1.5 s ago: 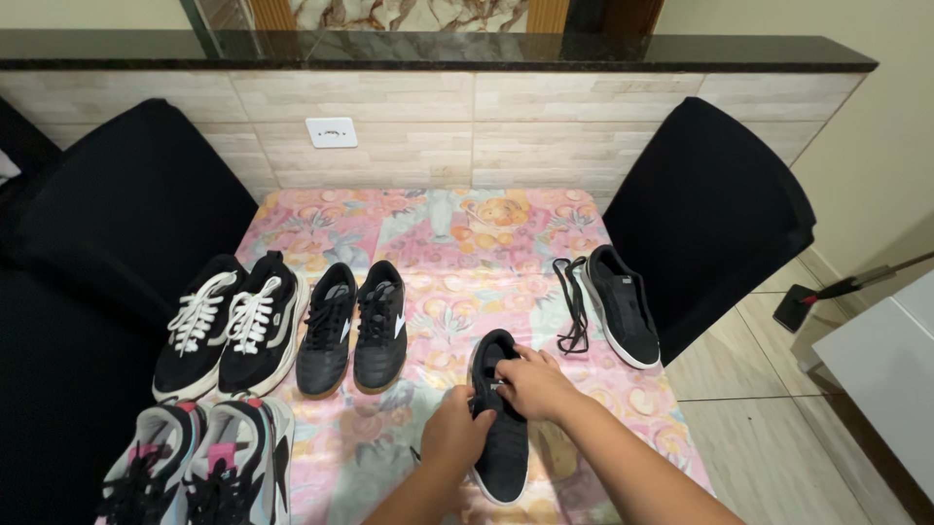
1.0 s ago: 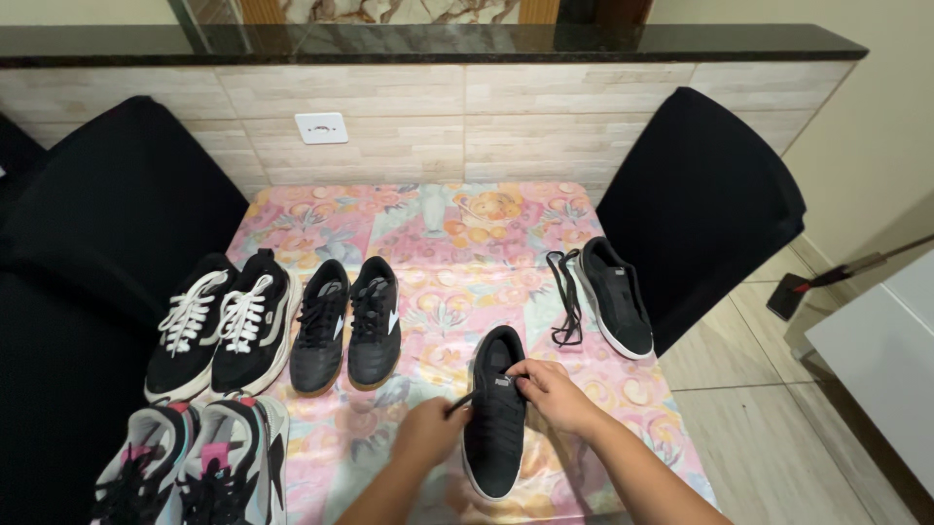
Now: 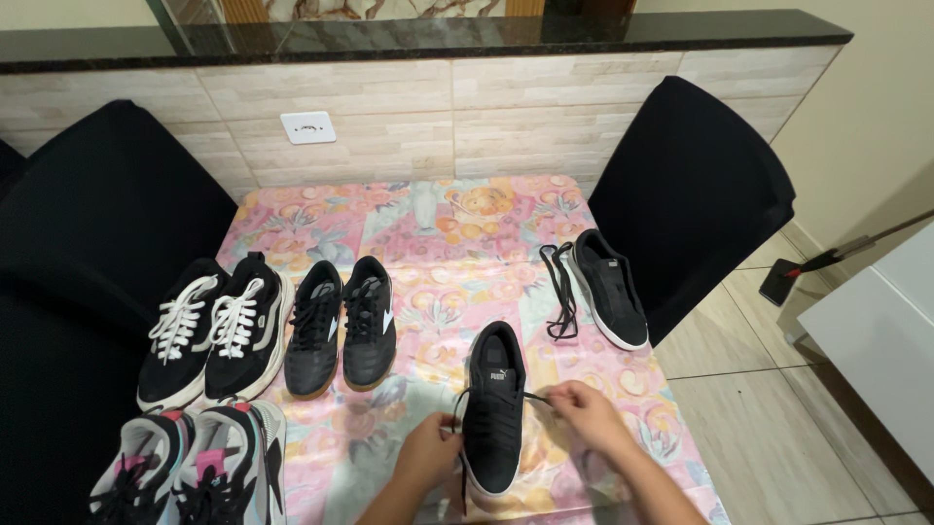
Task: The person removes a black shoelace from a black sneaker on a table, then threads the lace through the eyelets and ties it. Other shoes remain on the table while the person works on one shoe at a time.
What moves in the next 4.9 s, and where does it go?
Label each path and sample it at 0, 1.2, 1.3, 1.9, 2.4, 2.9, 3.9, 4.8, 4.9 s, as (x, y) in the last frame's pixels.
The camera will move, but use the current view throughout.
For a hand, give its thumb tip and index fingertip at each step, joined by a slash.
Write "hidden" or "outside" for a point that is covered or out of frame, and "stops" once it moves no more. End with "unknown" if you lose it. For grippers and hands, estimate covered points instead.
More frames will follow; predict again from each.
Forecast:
black shoelace: (493, 408) (505, 405) (509, 401) (530, 404) stops
left hand: (459, 435)/(454, 422) (494, 362)/(500, 355) (505, 373)/(505, 371) (515, 384)/(514, 382) (518, 379)/(520, 372) (515, 378)/(518, 347) (499, 387)/(509, 385) (514, 378)/(514, 377) (517, 377)/(516, 376)
right hand: (550, 396)/(545, 394) (523, 387)/(529, 390) (526, 382)/(525, 394) (529, 389)/(525, 389) (528, 382)/(524, 382) (540, 385)/(537, 382) (556, 370)/(549, 367) (529, 381)/(528, 384) (535, 389)/(536, 387)

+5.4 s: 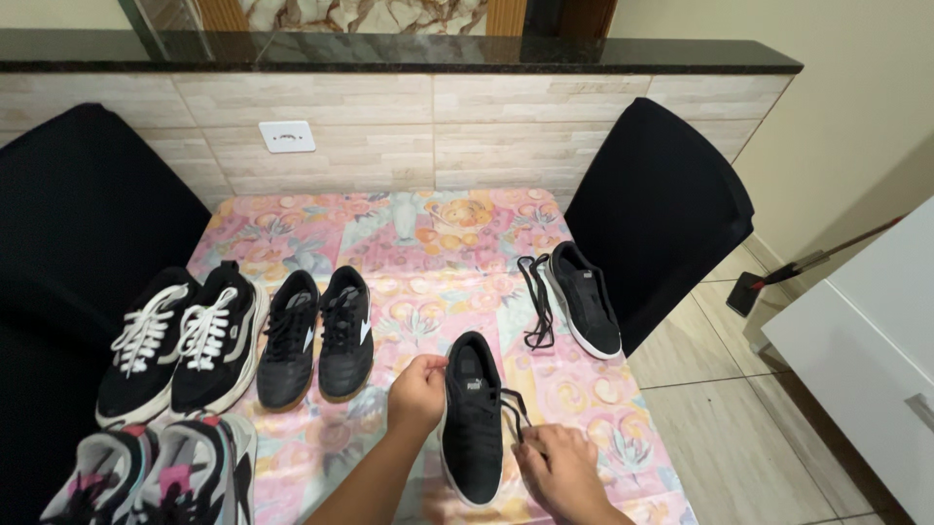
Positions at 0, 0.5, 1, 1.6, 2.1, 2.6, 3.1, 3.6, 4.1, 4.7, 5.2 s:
black shoelace: (499, 411) (490, 417) (479, 420) (458, 404) (454, 397) (453, 401) (452, 399) (453, 402) (453, 404) (452, 406) (446, 408)
left hand: (437, 369)/(442, 362) (434, 425)/(438, 412) (418, 440)/(423, 427) (451, 394)/(436, 376) (445, 388)/(435, 376) (442, 388)/(436, 375) (445, 391)/(437, 376) (442, 397)/(438, 389) (444, 395)/(440, 388) (441, 391)/(444, 386) (378, 399)/(380, 397)
right hand: (523, 453)/(526, 432) (523, 458)/(531, 455) (541, 456)/(529, 438) (463, 381)/(465, 379) (464, 391)/(465, 391) (458, 394)/(457, 391) (456, 387)/(453, 386) stops

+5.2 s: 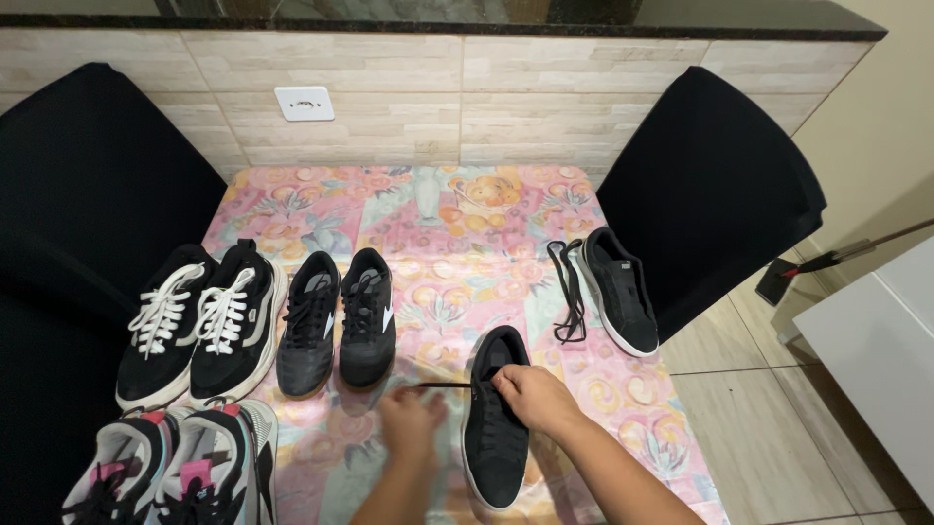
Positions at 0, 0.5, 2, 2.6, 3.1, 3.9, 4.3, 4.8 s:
left hand: (410, 391)/(410, 388) (452, 396)/(456, 399) (484, 394)/(474, 385) (482, 394)/(477, 385) (474, 392)/(472, 396) (458, 385)/(461, 383) stops
right hand: (496, 378)/(499, 385) (527, 357)/(516, 354) (489, 384)/(497, 388) (493, 391)/(493, 390) (493, 392)/(497, 392) (498, 391)/(496, 382) (513, 369)/(504, 367) (501, 387)/(507, 387)

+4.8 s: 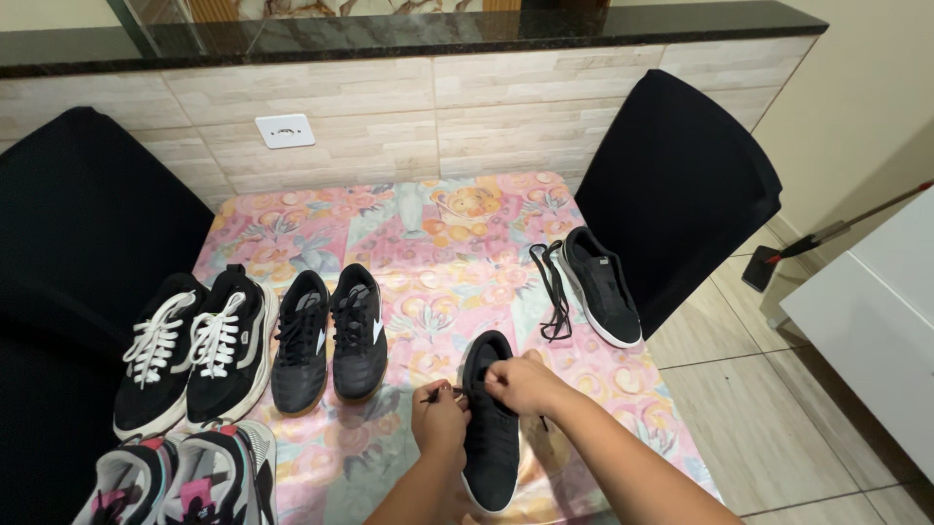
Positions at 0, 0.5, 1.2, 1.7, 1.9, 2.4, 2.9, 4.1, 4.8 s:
black shoelace: (483, 413) (486, 407) (498, 393) (500, 396) (502, 395) (488, 397) (501, 394) stops
left hand: (446, 386)/(446, 382) (430, 375)/(440, 371) (500, 372)/(505, 367) (493, 388)/(494, 383) (502, 381)/(501, 380) (455, 392)/(450, 395) (494, 376)/(501, 376) (493, 367)/(501, 362) (488, 366)/(491, 360)
right hand: (489, 387)/(495, 387) (524, 381)/(521, 371) (509, 362)/(506, 348) (508, 382)/(503, 386) (513, 367)/(499, 375) (540, 370)/(530, 373) (510, 363)/(502, 359) (505, 365)/(499, 357) (504, 377)/(499, 379)

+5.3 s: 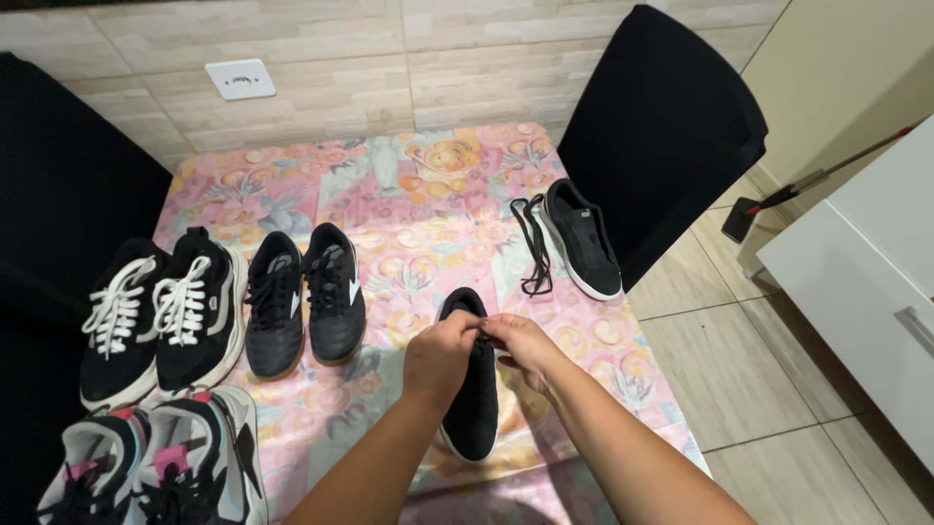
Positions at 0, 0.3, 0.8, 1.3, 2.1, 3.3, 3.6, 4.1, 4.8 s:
black sneaker with white sole: (471, 379) (471, 379) (466, 370) (428, 341) (404, 251) (504, 319) stops
black sneaker with white sole: (582, 239) (582, 239) (582, 239) (582, 239) (582, 239) (511, 275) (528, 283) (542, 338) (542, 345)
black shoelace: (531, 246) (531, 246) (531, 246) (531, 246) (531, 246) (456, 264) (470, 280) (378, 408) (496, 394)
black shoelace: (480, 347) (469, 354) (467, 346) (417, 311) (402, 225) (505, 313) stops
left hand: (475, 329)/(474, 324) (445, 348)/(439, 349) (464, 330)/(464, 333) (436, 309)/(437, 308) (402, 237)/(407, 237) (476, 325)/(477, 301) (465, 314)/(466, 296) (378, 431)/(350, 396) (521, 394)/(522, 373)
right hand: (486, 324)/(484, 329) (508, 325)/(504, 331) (495, 358)/(493, 351) (479, 427)/(484, 377) (484, 397)/(482, 385) (535, 293)/(555, 269) (554, 280)/(563, 269) (583, 345)/(583, 332) (554, 384)/(544, 360)

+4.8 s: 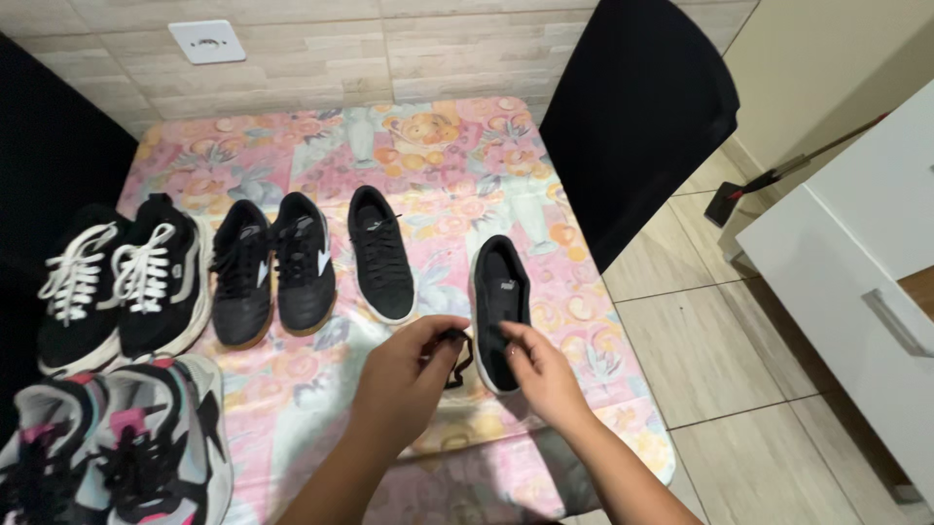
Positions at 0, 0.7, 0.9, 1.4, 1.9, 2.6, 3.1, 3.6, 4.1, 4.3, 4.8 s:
black sneaker with white sole: (501, 311) (528, 314) (528, 314) (528, 314) (528, 314) (528, 314) (528, 314) (528, 314) (518, 317) stops
black shoelace: (458, 359) (470, 366) (474, 362) (480, 370) (456, 366) (434, 381) (410, 365) stops
left hand: (456, 342)/(461, 324) (462, 337)/(475, 342) (470, 335)/(485, 340) (448, 328)/(461, 328) (366, 308)/(378, 303) (494, 436)/(497, 425) (484, 388)/(482, 383) (479, 351)/(486, 343) (482, 348)/(480, 351) stops
right hand: (509, 347)/(503, 325) (505, 400)/(497, 378) (498, 388)/(487, 379) (517, 383)/(506, 379) (572, 378)/(560, 369) (550, 388)/(541, 383) (521, 393)/(516, 370) (500, 386)/(489, 392) (512, 351)/(512, 342) (510, 360)/(510, 346) (515, 359)/(511, 351)

